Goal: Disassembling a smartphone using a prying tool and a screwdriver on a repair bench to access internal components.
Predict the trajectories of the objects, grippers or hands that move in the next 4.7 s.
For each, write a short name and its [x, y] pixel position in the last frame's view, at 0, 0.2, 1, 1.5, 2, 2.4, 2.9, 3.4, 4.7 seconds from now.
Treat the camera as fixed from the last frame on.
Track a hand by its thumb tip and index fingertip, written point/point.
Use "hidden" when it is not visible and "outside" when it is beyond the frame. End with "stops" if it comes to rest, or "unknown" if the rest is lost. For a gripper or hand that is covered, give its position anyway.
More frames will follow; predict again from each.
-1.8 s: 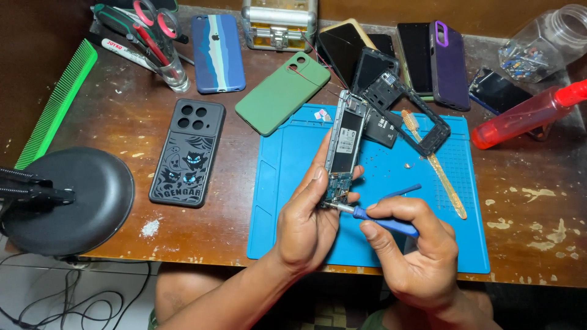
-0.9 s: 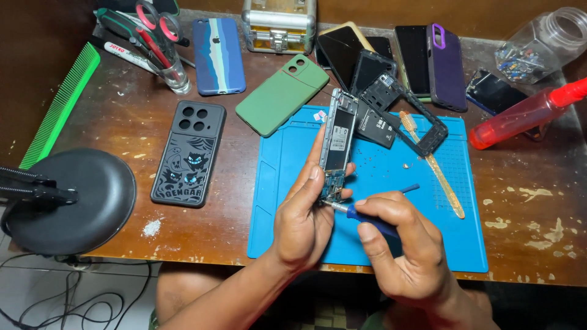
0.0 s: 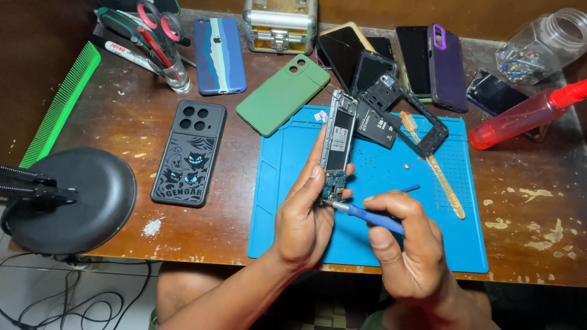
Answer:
opened smartphone chassis: [338, 148] [338, 148] [335, 147] [336, 148] [333, 148] [336, 149] [334, 149] [295, 137] [272, 126]
blue-handled screwdriver: [367, 216] [368, 218] [366, 217] [367, 218] [367, 222] [368, 221] [369, 219] [393, 192] [349, 168]
blue-green phone motherboard: [334, 185] [334, 186] [331, 185] [328, 182] [335, 185] [338, 187] [337, 187] [303, 173] [279, 166]
left hand: [318, 166]/[324, 132] [318, 166]/[325, 132] [316, 165]/[322, 129] [341, 181]/[323, 132] [332, 175]/[319, 130] [333, 175]/[322, 131] [333, 174]/[320, 130] [298, 157]/[279, 119] [272, 146]/[255, 104]
right hand: [379, 234]/[372, 201] [372, 233]/[375, 202] [368, 230]/[373, 207] [372, 229]/[370, 205] [370, 228]/[385, 199] [372, 235]/[373, 206] [381, 225]/[374, 211] [381, 194]/[401, 189] [355, 186]/[326, 142]

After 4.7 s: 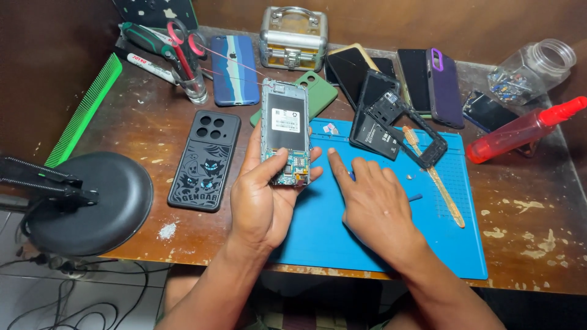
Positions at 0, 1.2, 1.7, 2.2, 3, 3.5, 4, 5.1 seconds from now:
opened smartphone chassis: [285, 133] [358, 165] [353, 164] [358, 162] [350, 162] [336, 152] [327, 146] [300, 136]
blue-handled screwdriver: [353, 175] [385, 218] [377, 226] [384, 243] [435, 205] [417, 217] [391, 218] [406, 205]
blue-green phone motherboard: [291, 170] [349, 201] [345, 200] [352, 201] [389, 182] [382, 186] [357, 189] [366, 185]
left hand: [286, 150]/[269, 113] [323, 166]/[346, 142] [326, 166]/[345, 142] [332, 167]/[347, 140] [362, 186]/[339, 141] [355, 183]/[324, 134] [348, 181]/[311, 131] [292, 147]/[282, 118]
right hand: [359, 192]/[332, 150] [347, 224]/[365, 180] [353, 218]/[355, 204] [364, 218]/[362, 207] [410, 187]/[406, 185] [394, 198]/[393, 187] [373, 204]/[372, 187] [375, 191]/[388, 184]

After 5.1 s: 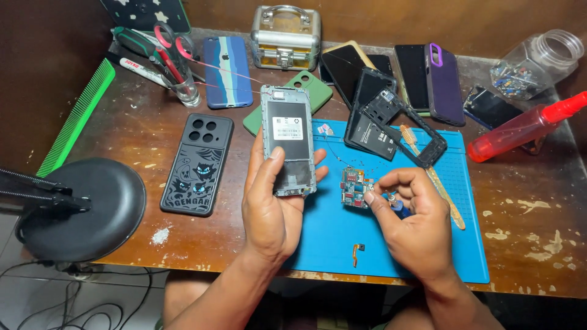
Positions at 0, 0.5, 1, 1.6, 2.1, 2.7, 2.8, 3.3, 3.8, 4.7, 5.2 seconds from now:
opened smartphone chassis: [288, 140] [306, 145] [256, 128] [261, 130] [263, 132] [269, 135] [268, 135] [279, 136] [281, 136] [308, 145] [308, 173]
blue-handled screwdriver: [400, 209] [410, 203] [403, 192] [346, 153] [347, 157] [324, 162] [337, 159] [358, 166] [353, 158] [377, 244] [432, 218]
blue-green phone motherboard: [359, 188] [362, 183] [362, 179] [319, 155] [313, 157] hidden hidden hidden hidden hidden hidden
small orange flex cable: [357, 252] [357, 252] [357, 252] [357, 252] [357, 252] [357, 252] [357, 252] [357, 252] [357, 252] [356, 254] [395, 239]
left hand: [278, 152]/[270, 121] [302, 166]/[290, 124] [249, 150]/[240, 107] [240, 149]/[248, 108] [241, 147]/[252, 110] [243, 149]/[260, 109] [243, 148]/[257, 109] [251, 149]/[266, 112] [251, 147]/[266, 112] [256, 148]/[300, 122] [282, 164]/[309, 142]
right hand: [369, 194]/[381, 187] [381, 187]/[396, 173] [375, 182]/[385, 169] [325, 149]/[333, 148] [334, 157]/[323, 138] [331, 169]/[319, 139] [346, 166]/[327, 139] [364, 170]/[345, 164] [366, 166]/[339, 154] [369, 255]/[367, 251] [416, 232]/[421, 206]

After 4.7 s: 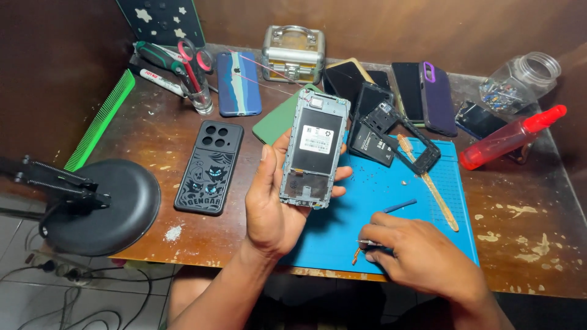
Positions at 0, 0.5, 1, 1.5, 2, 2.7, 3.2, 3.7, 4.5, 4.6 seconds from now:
opened smartphone chassis: [315, 148] [314, 173] [339, 200] [338, 229] [347, 236] stops
blue-handled screwdriver: [376, 245] [428, 221] [430, 203] [444, 196] [443, 191] [412, 187] [415, 192] [414, 190] [407, 194] [401, 196]
small orange flex cable: [357, 253] [392, 239] stops
left hand: [269, 148]/[307, 128] [291, 163]/[315, 146] [350, 201]/[363, 182] [355, 212]/[369, 203] [365, 207]/[385, 186] [362, 217]/[377, 203] [363, 217]/[382, 194] [364, 217]/[379, 179] [366, 224]/[376, 180] [362, 223]/[372, 177]
right hand: [369, 256]/[367, 252] [413, 233]/[417, 209] [417, 207]/[433, 170] [434, 203]/[434, 182] [436, 198]/[454, 180] [405, 192]/[423, 180] [408, 197]/[424, 184] [407, 194]/[424, 182] [413, 189]/[414, 191] [401, 195]/[405, 191]

